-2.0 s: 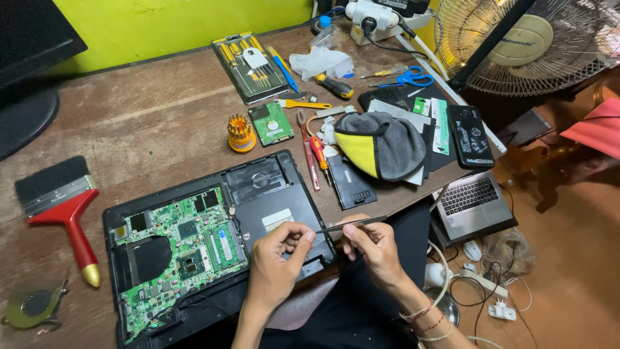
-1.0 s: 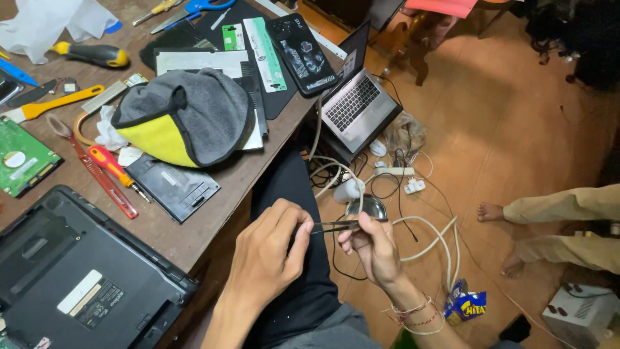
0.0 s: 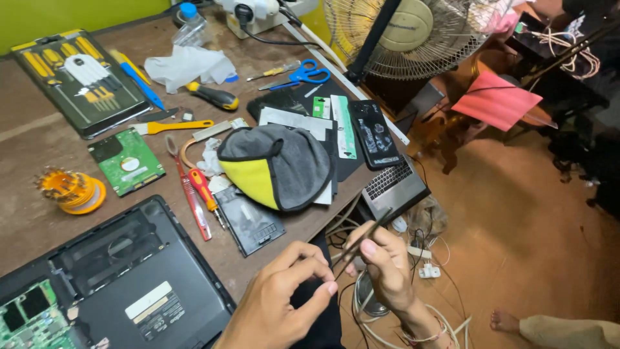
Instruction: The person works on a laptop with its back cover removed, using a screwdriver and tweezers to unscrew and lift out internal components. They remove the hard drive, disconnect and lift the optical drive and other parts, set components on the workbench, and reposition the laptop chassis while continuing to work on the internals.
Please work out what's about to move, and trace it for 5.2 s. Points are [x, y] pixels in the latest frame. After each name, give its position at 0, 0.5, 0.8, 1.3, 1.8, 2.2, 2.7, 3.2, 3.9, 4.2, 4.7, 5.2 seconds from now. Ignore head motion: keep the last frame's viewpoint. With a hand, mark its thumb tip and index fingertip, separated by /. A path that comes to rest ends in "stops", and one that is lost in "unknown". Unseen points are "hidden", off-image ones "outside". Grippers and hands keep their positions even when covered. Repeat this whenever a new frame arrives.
metal tweezers: [359, 242] [137, 317] outside [77, 337] [210, 243] [207, 250] [217, 265] stops
black laptop with exposed green motherboard: [82, 310] [82, 310] [82, 310] [82, 310] [82, 310] [82, 310] [80, 348] [87, 342] outside outside outside outside
left hand: [329, 281]/[328, 282] outside outside outside [171, 302]/[166, 292] [214, 295]/[183, 255] [245, 345]/[188, 246] outside/[174, 254] outside outside unknown
right hand: [362, 244]/[347, 246] [157, 321]/[151, 302] outside [91, 344]/[88, 331] [213, 271]/[215, 260] [215, 268]/[214, 245] [237, 299]/[239, 301] [246, 295]/[233, 289] outside outside outside outside

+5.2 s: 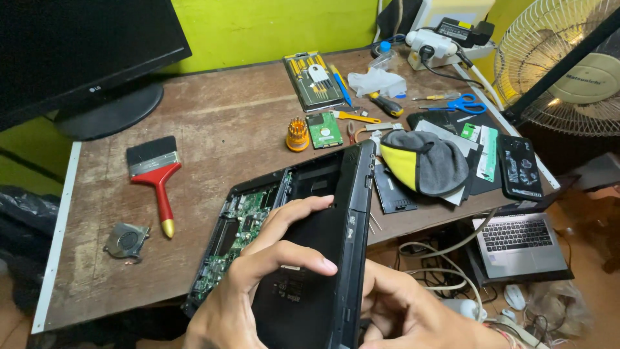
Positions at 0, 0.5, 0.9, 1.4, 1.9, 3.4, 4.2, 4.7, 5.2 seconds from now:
black laptop with exposed green motherboard: [286, 254] [283, 267] [285, 260] [290, 255] [290, 260] [229, 263] [239, 269] [233, 268] [238, 263]
left hand: outside/[330, 273] outside/[320, 285] outside/[336, 267] [323, 312]/[348, 245] outside/[358, 235] outside/[243, 222] outside/[254, 238] outside/[254, 239] outside/[258, 245]
right hand: [357, 348]/[358, 314] [347, 345]/[344, 327] [355, 334]/[350, 309] [365, 329]/[350, 299] [358, 332]/[350, 307] [303, 308]/[281, 294] [310, 323]/[298, 302] [307, 319]/[294, 308] [331, 300]/[317, 299]

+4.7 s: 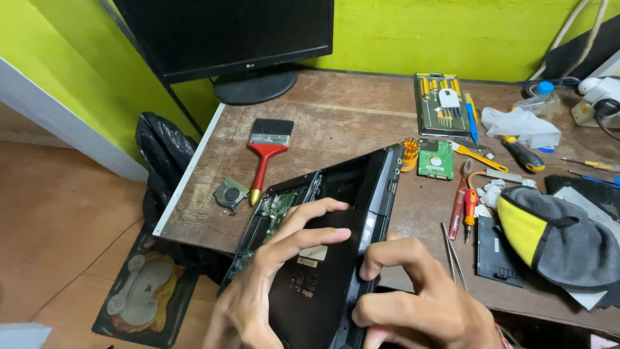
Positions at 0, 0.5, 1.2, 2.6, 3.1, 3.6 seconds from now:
black laptop with exposed green motherboard: [312, 254] [330, 246] [325, 254] [324, 260] stops
left hand: outside/[347, 237] [307, 346]/[348, 245] [323, 346]/[352, 249] outside/[351, 249] stops
right hand: [372, 338]/[359, 319] [404, 333]/[389, 324] [368, 336]/[362, 323] [387, 345]/[370, 328] [390, 345]/[363, 324] [387, 348]/[366, 332]

